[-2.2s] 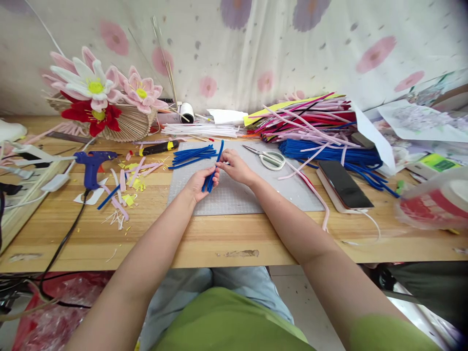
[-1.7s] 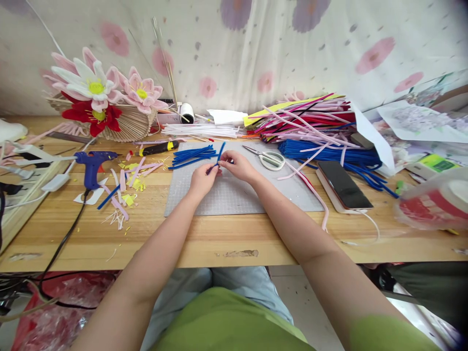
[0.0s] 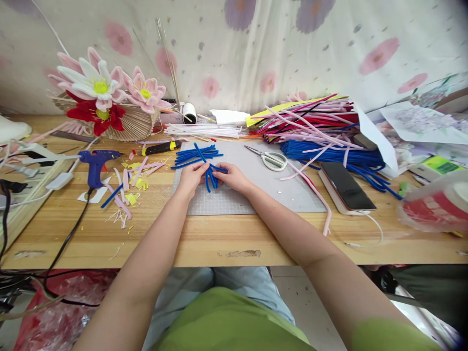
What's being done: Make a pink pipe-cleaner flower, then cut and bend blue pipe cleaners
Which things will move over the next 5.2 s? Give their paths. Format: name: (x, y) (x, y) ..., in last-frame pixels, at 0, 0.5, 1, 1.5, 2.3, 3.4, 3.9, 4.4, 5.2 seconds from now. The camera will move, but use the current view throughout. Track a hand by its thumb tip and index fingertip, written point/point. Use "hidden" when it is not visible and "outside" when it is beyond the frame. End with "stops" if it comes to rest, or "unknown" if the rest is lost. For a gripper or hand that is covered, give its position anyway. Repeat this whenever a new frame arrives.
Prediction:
left hand: (212, 161)/(210, 165) (216, 172)/(210, 173) (213, 167)/(209, 167) (211, 165)/(207, 165) (212, 161)/(208, 163) (211, 167)/(213, 165) (217, 165)/(216, 166) (213, 160)/(209, 162) (217, 160)/(221, 164)

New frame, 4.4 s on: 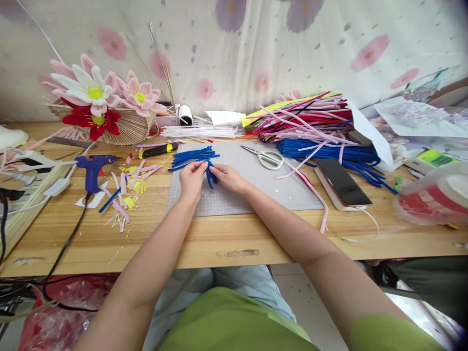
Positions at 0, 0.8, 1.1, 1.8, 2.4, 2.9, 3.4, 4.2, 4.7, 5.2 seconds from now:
blue pipe-cleaner petal: (210, 174) (211, 176) (205, 174) (214, 170) (217, 171) (219, 168) (219, 167) (217, 165) (219, 171) (220, 163)
left hand: (209, 161)/(205, 163) (213, 162)/(217, 165) (208, 162)/(210, 167) (219, 169)/(211, 166) (217, 164)/(216, 167) (220, 162)/(222, 165) (219, 166)/(223, 168) (218, 163)/(221, 165) (225, 172)/(225, 175) (224, 169)/(223, 175)
right hand: (207, 169)/(209, 178) (205, 173)/(208, 181) (214, 164)/(214, 171) (217, 164)/(216, 167) (217, 162)/(219, 165) (220, 158)/(223, 161) (221, 160)/(220, 162) (220, 160)/(219, 163) (216, 169)/(219, 170) (218, 163)/(222, 166)

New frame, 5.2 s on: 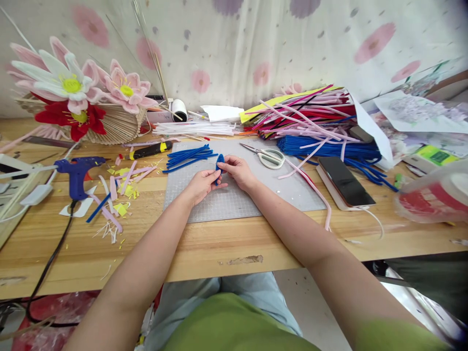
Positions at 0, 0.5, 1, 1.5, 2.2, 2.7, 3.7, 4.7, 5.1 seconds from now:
blue pipe-cleaner petal: (219, 165) (221, 166) (221, 163) (220, 166) (207, 158) (209, 159) (215, 161) (220, 163) (220, 163)
left hand: (223, 171)/(223, 177) (219, 172)/(221, 176) (222, 172)/(224, 174) (217, 172)/(221, 169) (211, 164)/(213, 163) (217, 167)/(215, 167) (215, 170)/(217, 172) (222, 173)/(221, 177) (225, 174)/(225, 175)
right hand: (217, 164)/(221, 167) (219, 166)/(219, 165) (218, 164)/(220, 166) (216, 161)/(220, 164) (213, 175)/(215, 175) (216, 173)/(218, 176) (218, 167)/(222, 167) (216, 167)/(215, 171) (215, 165)/(218, 169)

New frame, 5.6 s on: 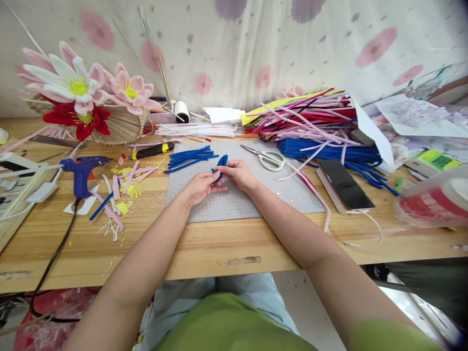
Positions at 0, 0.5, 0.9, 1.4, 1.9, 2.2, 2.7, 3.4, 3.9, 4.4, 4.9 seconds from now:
blue pipe-cleaner petal: (222, 166) (220, 161) (217, 160) (212, 162) (220, 168) (219, 166) (219, 170) (219, 166) stops
left hand: (221, 172)/(222, 179) (220, 172)/(222, 173) (218, 169)/(220, 174) (212, 168)/(215, 174) (222, 172)/(220, 178) (219, 171)/(218, 178) (216, 173)/(218, 178) (216, 172)/(218, 176) (217, 173)/(220, 178) (216, 176)/(221, 177) (217, 178)/(220, 177)
right hand: (217, 168)/(218, 173) (219, 165)/(215, 173) (220, 169)/(219, 173) (219, 164)/(220, 164) (217, 169)/(223, 171) (217, 166)/(220, 166) (223, 161)/(223, 169) (221, 163)/(222, 163) (217, 173)/(219, 172) stops

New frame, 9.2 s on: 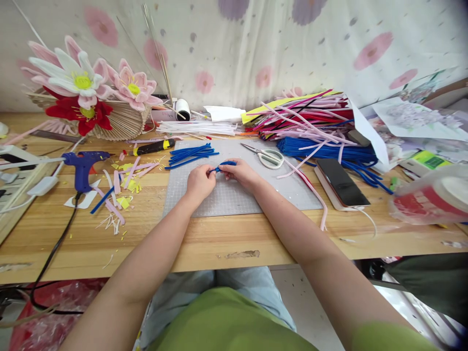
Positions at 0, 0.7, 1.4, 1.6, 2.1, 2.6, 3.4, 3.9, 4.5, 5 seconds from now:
blue pipe-cleaner petal: (226, 165) (218, 175) (217, 175) (221, 170) (211, 162) (211, 161) (216, 166) (211, 163) (194, 163) (198, 167)
white-handled scissors: (265, 155) (265, 155) (265, 155) (265, 155) (262, 154) (264, 157) (223, 157) (222, 160) (237, 168) (234, 173)
left hand: (214, 174)/(216, 173) (214, 176)/(215, 177) (213, 176)/(216, 177) (212, 173)/(214, 174) (203, 167)/(204, 165) (204, 165)/(204, 164) (216, 168)/(218, 171) (219, 174)/(217, 173) (200, 164)/(196, 157) (201, 167)/(201, 162)
right hand: (218, 167)/(220, 168) (217, 173)/(215, 175) (216, 174)/(214, 175) (235, 154)/(231, 157) (262, 156)/(265, 152) (264, 161)/(267, 157) (215, 164)/(228, 159) (217, 169)/(228, 160) (239, 175)/(242, 168) (236, 178)/(240, 173)

